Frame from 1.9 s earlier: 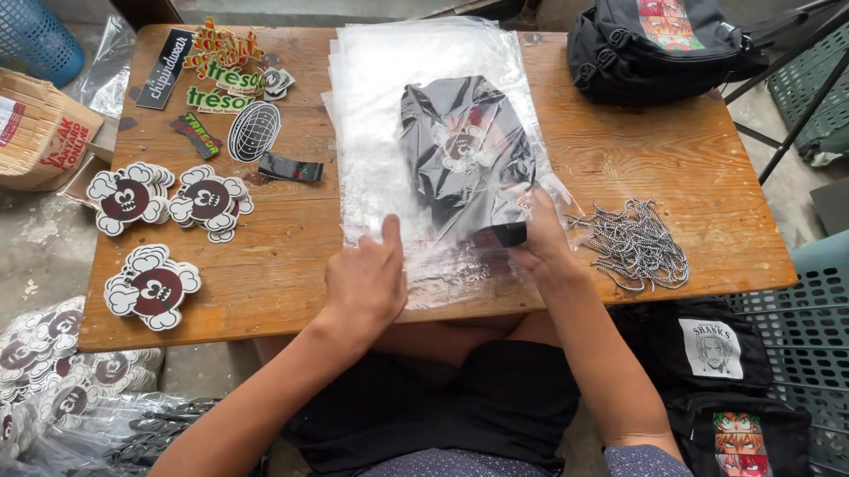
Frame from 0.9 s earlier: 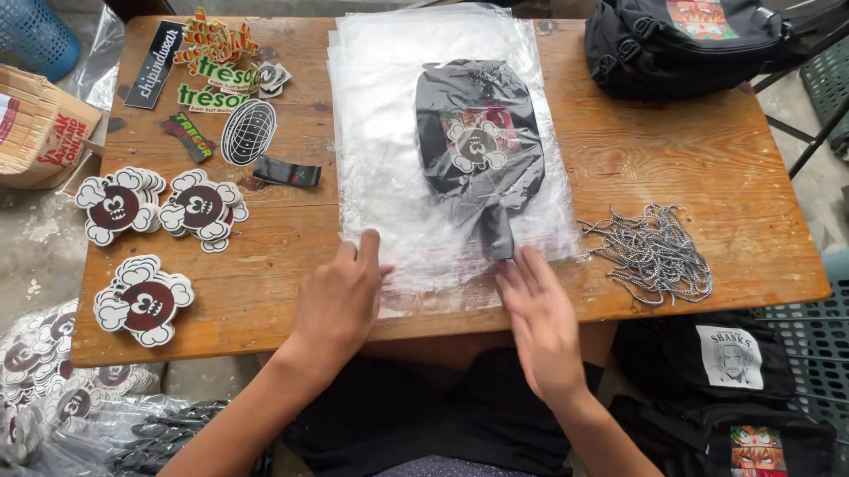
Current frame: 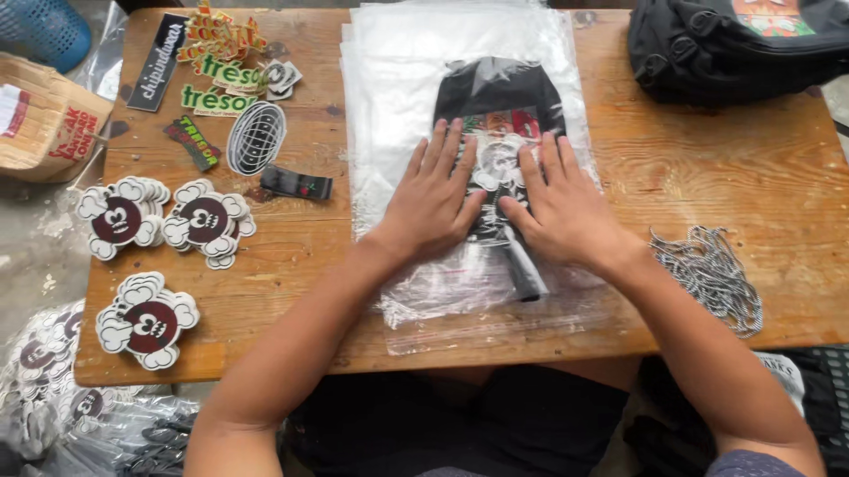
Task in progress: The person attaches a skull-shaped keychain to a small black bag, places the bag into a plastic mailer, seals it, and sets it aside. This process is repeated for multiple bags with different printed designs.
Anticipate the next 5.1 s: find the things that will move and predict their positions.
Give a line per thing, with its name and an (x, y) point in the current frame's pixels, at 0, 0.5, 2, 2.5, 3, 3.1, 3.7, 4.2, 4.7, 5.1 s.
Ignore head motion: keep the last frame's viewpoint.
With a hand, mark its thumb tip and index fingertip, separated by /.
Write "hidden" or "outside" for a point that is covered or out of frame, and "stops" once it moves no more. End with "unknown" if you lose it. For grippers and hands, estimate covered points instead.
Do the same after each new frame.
clear plastic mailer: (471, 166) (471, 166) (471, 166) (478, 164) (480, 162) (479, 160) (479, 159) (483, 160) (491, 177) (496, 201)
small black rectangular sticker: (296, 184) (296, 184) (521, 234) (568, 307) (549, 234) (545, 218) (531, 160) hidden hidden hidden
left hand: (486, 196)/(474, 140) (444, 212)/(440, 204) (505, 209)/(512, 238) (494, 330)/(509, 269) (517, 246)/(502, 256) (511, 251)/(505, 256) (515, 252)/(505, 255) (510, 267)/(513, 257) (430, 336)/(450, 287) (377, 350)/(402, 327)
right hand: (498, 204)/(524, 151) (300, 188)/(307, 171) (534, 270)/(537, 242) (587, 337)/(584, 327) (503, 307)/(514, 262) (490, 281)/(497, 261) (455, 247)/(523, 168) (476, 290)/(508, 244) (602, 301)/(637, 277) (603, 331)/(605, 316)

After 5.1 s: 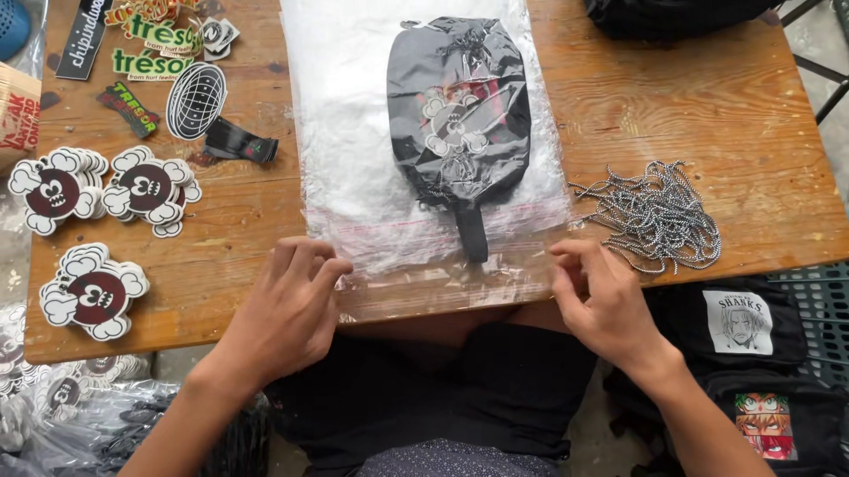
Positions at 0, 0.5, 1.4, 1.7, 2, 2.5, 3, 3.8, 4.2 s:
black pouch with colorful anime print: (458, 113) (458, 113) (458, 113) (458, 113) (458, 113) (458, 113) (458, 113) (441, 100) (481, 66)
clear plastic mailer: (431, 139) (422, 143) (418, 102) (418, 91) (408, 88) (407, 95) (418, 97) (423, 97) (478, 63)
left hand: (324, 301)/(347, 276) (332, 279)/(361, 230) (321, 193)/(353, 201) (317, 173)/(343, 186) (282, 151)/(315, 173) (301, 148)/(300, 165) (302, 156)/(299, 122) (392, 191)/(427, 137) (266, 127)/(222, 54)
right hand: (552, 267)/(552, 252) (530, 255)/(520, 214) (540, 182)/(523, 190) (549, 146)/(528, 176) (555, 118)/(530, 157) (525, 118)/(537, 150) (515, 122)/(529, 151) (447, 202)/(432, 145) (521, 110)/(545, 93)

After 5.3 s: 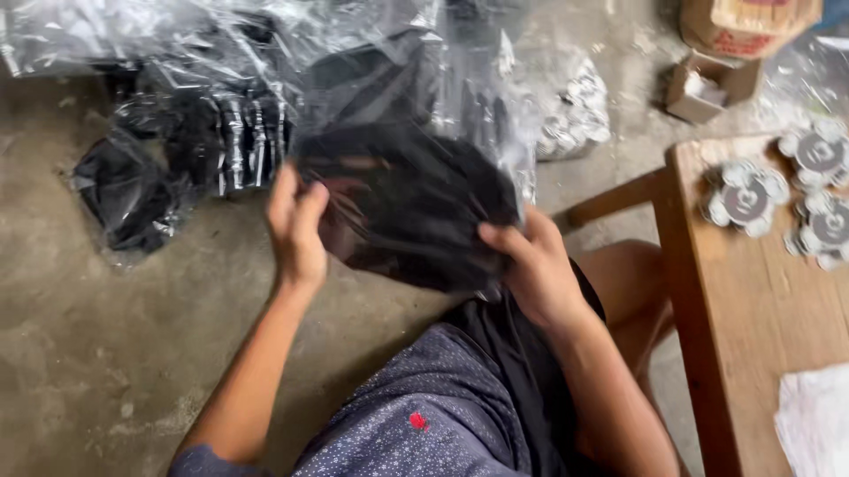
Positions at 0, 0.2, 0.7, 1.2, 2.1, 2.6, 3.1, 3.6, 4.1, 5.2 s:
black pouch with colorful anime print: (405, 205) (300, 96) (354, 80) (364, 86) hidden hidden hidden hidden hidden hidden
clear plastic mailer: (405, 199) (301, 96) (354, 81) (364, 86) hidden hidden hidden hidden hidden hidden
left hand: (326, 180)/(321, 146) (216, 93)/(202, 68) (291, 66)/(297, 96) (310, 71)/(294, 73) outside outside outside outside outside outside
right hand: (480, 232)/(480, 208) (364, 73)/(366, 72) (381, 35)/outside (395, 79)/(411, 21) outside outside outside outside outside outside

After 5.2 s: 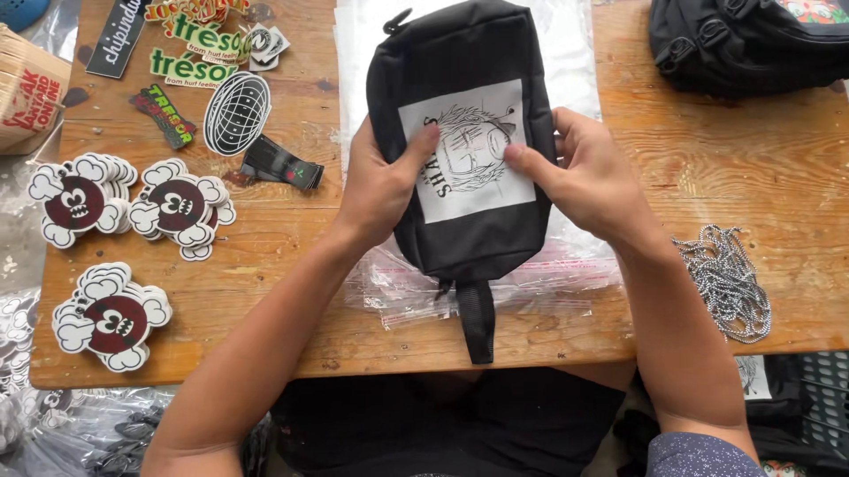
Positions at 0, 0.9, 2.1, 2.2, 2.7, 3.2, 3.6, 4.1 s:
black pouch with white Shanks print: (462, 146) (477, 154) stops
silver ball chain: hidden hidden outside outside (529, 190) hidden hidden hidden
left hand: (435, 121)/(424, 112) (485, 207)/(493, 192) (492, 206)/(495, 195) (492, 206)/(495, 195) (512, 255)/(519, 188) (499, 238)/(487, 228) (475, 235)/(469, 234) (491, 219)/(489, 212)
right hand: (505, 143)/(518, 139) (679, 162)/(682, 164) outside outside (537, 187)/(542, 185) outside/(406, 12) (139, 238)/(188, 182) (157, 198)/(183, 180)

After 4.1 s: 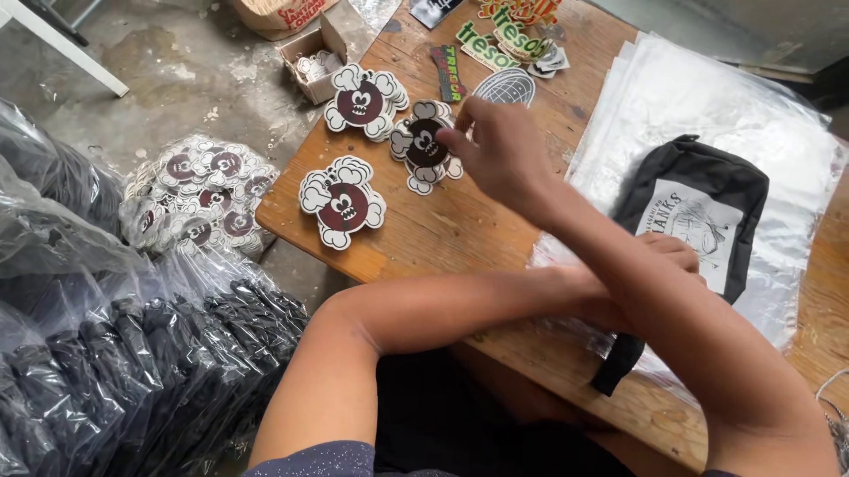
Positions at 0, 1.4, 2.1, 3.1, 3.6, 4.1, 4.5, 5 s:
black pouch with white Shanks print: (692, 232) (692, 232) (692, 232) (692, 232) (707, 236) (716, 238) (724, 239) (724, 240)
silver ball chain: hidden (766, 267) (762, 270) (825, 283) (755, 310) (746, 320) stops
skull and crossbones tag: (427, 142) (716, 251) (738, 259) (758, 282) (741, 297) (753, 290) (754, 287) (736, 293)
left hand: (681, 298)/(683, 292) (717, 251)/(771, 230) (701, 257)/(760, 241) (690, 297)/(746, 273) (662, 350)/(696, 346) (736, 296)/(698, 306) (743, 304)/(701, 318) (740, 278)/(720, 293)
right hand: (443, 135)/(465, 131) (770, 264)/(778, 254) (763, 268)/(788, 249) outside (755, 316)/(760, 314) (728, 317)/(751, 327) (725, 312)/(748, 325) (794, 310)/(775, 306)

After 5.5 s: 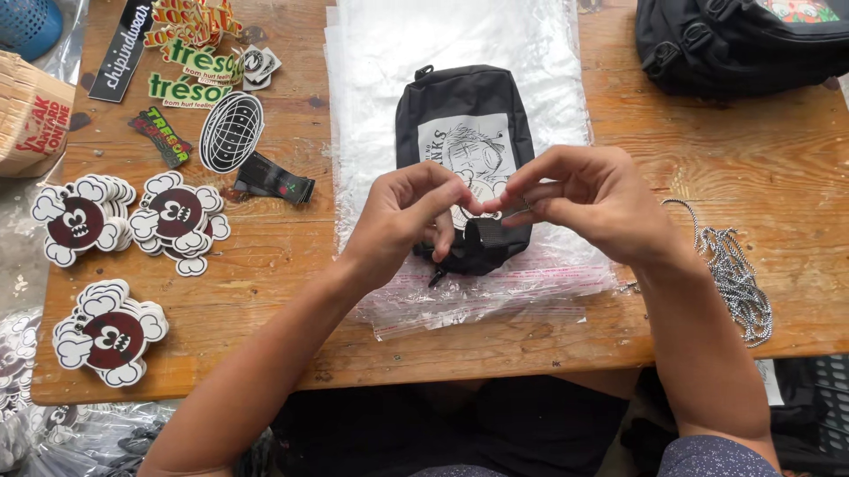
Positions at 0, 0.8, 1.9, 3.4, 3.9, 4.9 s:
silver ball chain: (494, 212) (501, 194) (477, 200) (474, 217) (475, 213) (482, 216)
skull and crossbones tag: (475, 201) (483, 197) (466, 216) (474, 224) (466, 221) (473, 213)
left hand: (462, 182)/(467, 196) (468, 197)/(474, 192) (473, 202)/(477, 195) (477, 207)/(489, 197) (458, 208)/(465, 217) (478, 213)/(489, 204)
right hand: (527, 212)/(509, 192) (521, 161)/(505, 168) (480, 191)/(484, 180) (488, 194)/(483, 203) (487, 205)/(487, 208) (486, 202)/(485, 213)

